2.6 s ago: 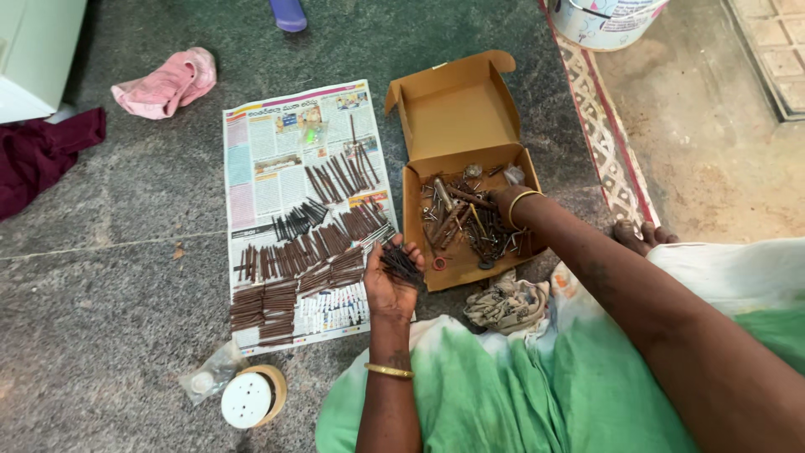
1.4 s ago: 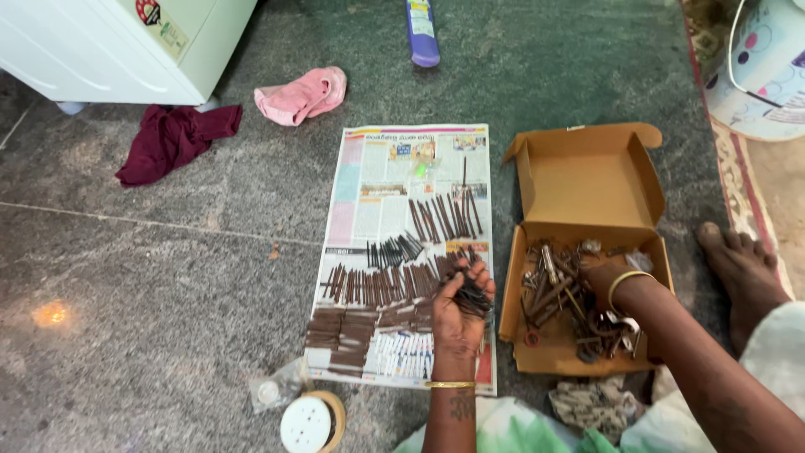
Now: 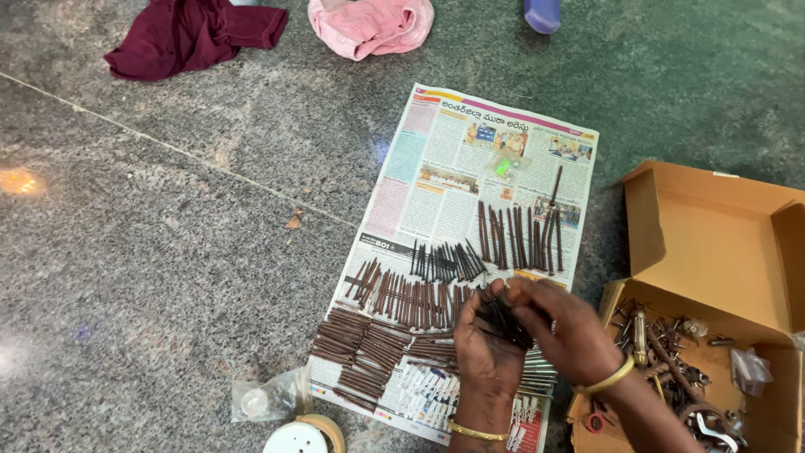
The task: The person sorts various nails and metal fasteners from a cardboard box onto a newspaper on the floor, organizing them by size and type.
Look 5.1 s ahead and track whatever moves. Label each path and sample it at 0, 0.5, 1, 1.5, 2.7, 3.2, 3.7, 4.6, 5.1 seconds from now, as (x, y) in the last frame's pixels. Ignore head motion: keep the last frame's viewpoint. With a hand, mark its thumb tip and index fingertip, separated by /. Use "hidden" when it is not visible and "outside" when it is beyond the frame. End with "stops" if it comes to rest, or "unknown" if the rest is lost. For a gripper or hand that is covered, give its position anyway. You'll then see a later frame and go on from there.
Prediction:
bunch of black screws: (501, 320) (487, 316) (448, 314) (453, 312) (445, 302) (451, 308) (456, 310) (446, 305) (445, 307)
black screw: hidden (487, 242) (432, 247) (398, 254) hidden hidden hidden hidden hidden
black screw: hidden hidden hidden hidden (430, 276) (429, 281) (427, 228) hidden hidden
left hand: (471, 295)/(497, 287) (457, 290)/(478, 283) (416, 293)/(434, 287) (422, 292)/(439, 284) (412, 288)/(428, 271) (422, 288)/(436, 278) (423, 290)/(440, 282) (409, 292)/(427, 273) (407, 292)/(427, 274)
right hand: (518, 314)/(511, 286) (497, 239)/(485, 235) (436, 245)/(432, 237) (399, 253)/(395, 249) (447, 278)/(444, 272) (450, 274)/(446, 278) (426, 234)/(424, 226) (440, 242)/(441, 235) (467, 305)/(467, 296)

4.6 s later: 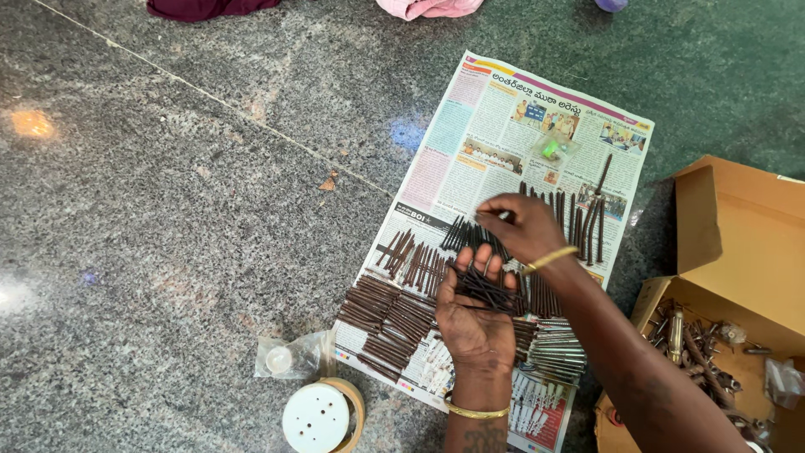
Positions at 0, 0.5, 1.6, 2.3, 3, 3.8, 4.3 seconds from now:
bunch of black screws: (484, 289) (483, 291) (424, 281) (439, 280) (446, 280) (426, 280) (431, 277)
black screw: hidden (495, 285) (441, 221) (439, 224) hidden hidden hidden
black screw: hidden hidden hidden hidden (457, 270) (446, 206) (432, 220)
left hand: (446, 272)/(467, 254) (444, 272)/(467, 255) (384, 270)/(401, 256) (399, 266)/(419, 251) (410, 266)/(429, 248) (388, 267)/(403, 255) (393, 266)/(411, 252)
right hand: (479, 223)/(480, 216) (505, 291)/(506, 282) (440, 224)/(440, 216) (438, 225)/(444, 218) (468, 279)/(467, 268) (445, 216)/(445, 196) (430, 220)/(432, 213)

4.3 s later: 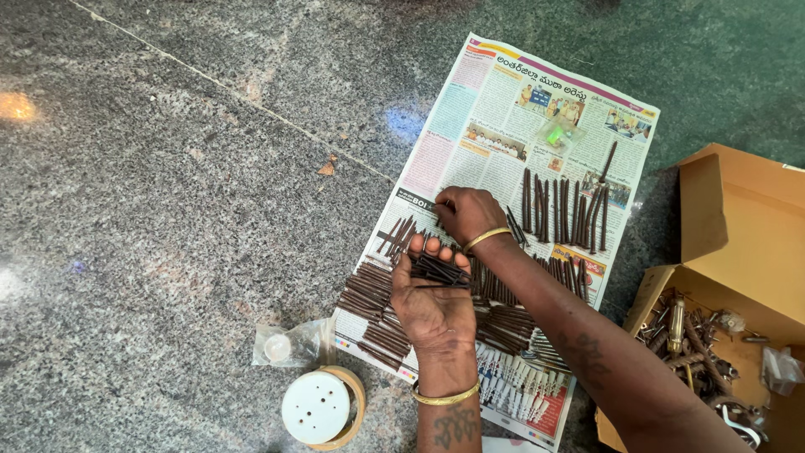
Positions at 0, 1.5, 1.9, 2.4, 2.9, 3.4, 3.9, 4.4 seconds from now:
bunch of black screws: (439, 269) (450, 263) (432, 270) (439, 269) (442, 267) (451, 267) (464, 275) (444, 276)
black screw: hidden (459, 257) (473, 195) (440, 210) hidden hidden hidden hidden
black screw: hidden hidden hidden hidden hidden (465, 261) (475, 236) (465, 193)
left hand: (400, 257)/(419, 242) (422, 246)/(442, 224) (394, 256)/(410, 244) (401, 253)/(418, 239) (404, 250)/(422, 236) (417, 252)/(440, 230) (435, 254)/(451, 243) (416, 256)/(425, 245)
right hand: (436, 210)/(438, 203) (471, 267)/(469, 257) (485, 212)/(483, 202) (451, 212)/(443, 208) (461, 211)/(449, 199) (473, 269)/(473, 256) (481, 245)/(479, 245) (463, 205)/(465, 185)

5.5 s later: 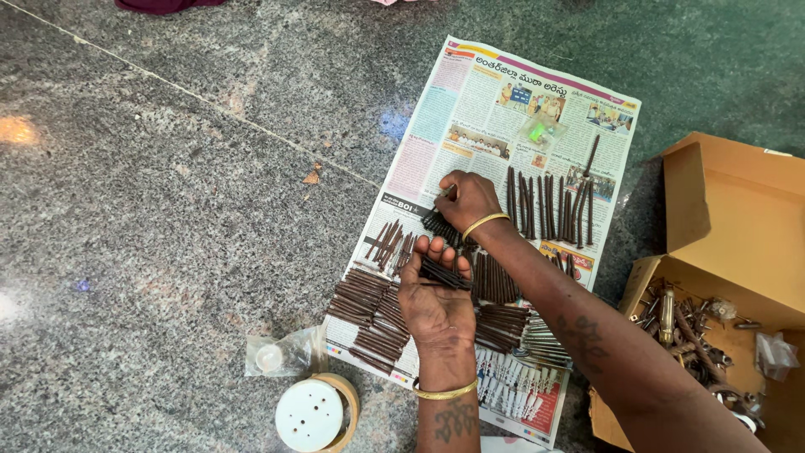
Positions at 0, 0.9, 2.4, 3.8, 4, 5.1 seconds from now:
bunch of black screws: (444, 273) (457, 274) (458, 277) (416, 272) (414, 269) (434, 265)
black screw: hidden (451, 256) (425, 215) (442, 209) (431, 206) hidden
left hand: (411, 255)/(424, 243) (431, 256)/(446, 240) (424, 258)/(442, 248) (380, 262)/(397, 244) (378, 258)/(392, 242) (403, 250)/(419, 237)
right hand: (439, 201)/(445, 189) (468, 261)/(466, 258) (434, 221)/(426, 216) (450, 198)/(447, 188) (439, 194)/(436, 189) (432, 233)/(426, 221)

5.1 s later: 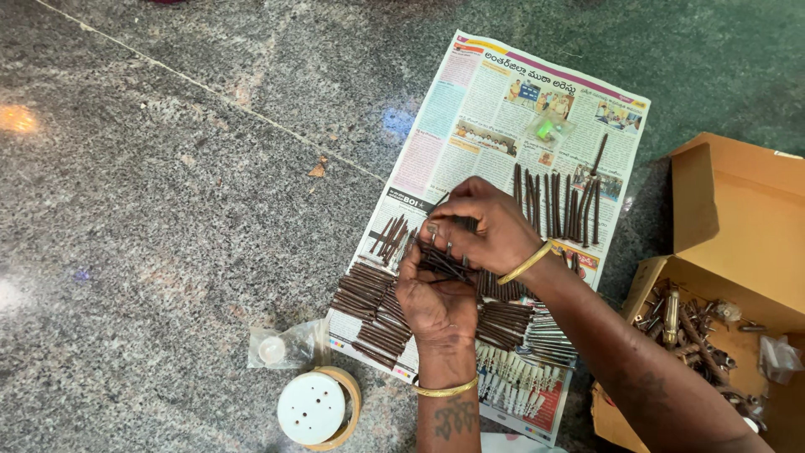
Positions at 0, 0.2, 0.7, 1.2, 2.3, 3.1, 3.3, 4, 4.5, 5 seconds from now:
bunch of black screws: (443, 262) (453, 266) (469, 271) (447, 271) (420, 265) (424, 265) (429, 261) (429, 268) (430, 266) (436, 267)
black screw: (431, 233) (434, 232) (448, 241) (468, 198) (425, 201) (428, 205) hidden hidden hidden hidden
black screw: hidden hidden hidden hidden hidden hidden hidden (464, 188) (437, 198) (436, 204)
left hand: (411, 246)/(428, 233) (425, 251)/(444, 237) (442, 246)/(456, 243) (413, 248)/(432, 230) (382, 248)/(398, 230) (386, 247)/(402, 226) (392, 244)/(408, 220) (392, 250)/(407, 231) (395, 247)/(409, 231) (398, 248)/(415, 230)
right hand: (441, 229)/(436, 217) (441, 242)/(435, 224) (457, 237)/(450, 232) (476, 187)/(465, 194) (432, 201)/(425, 195) (436, 211)/(429, 203) (449, 204)/(441, 197) (469, 197)/(460, 182) (449, 193)/(444, 186) (446, 201)/(441, 197)

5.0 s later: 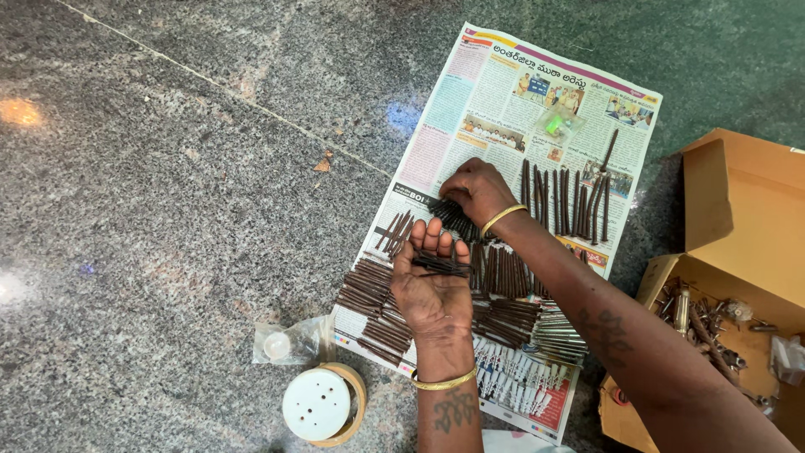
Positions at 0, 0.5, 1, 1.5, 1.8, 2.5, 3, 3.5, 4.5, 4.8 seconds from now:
black screw: hidden hidden (444, 240) (438, 185) (427, 195) hidden hidden hidden hidden hidden
black screw: hidden hidden hidden hidden hidden hidden (444, 249) (445, 185) hidden hidden
left hand: (402, 244)/(419, 226) (406, 238)/(422, 216) (426, 235)/(439, 213) (387, 243)/(401, 224) (391, 240)/(404, 224) (401, 240)/(416, 215) (412, 237)/(427, 212) (422, 251)/(423, 232) (418, 237)/(432, 222) (430, 236)/(438, 220)
right hand: (450, 196)/(445, 191) (455, 199)/(445, 190) (456, 240)/(452, 236) (448, 188)/(441, 182) (436, 199)/(426, 192) (451, 199)/(443, 192) (452, 253)/(449, 244) (454, 189)/(448, 181) (470, 208)/(464, 203) (469, 252)/(468, 241)

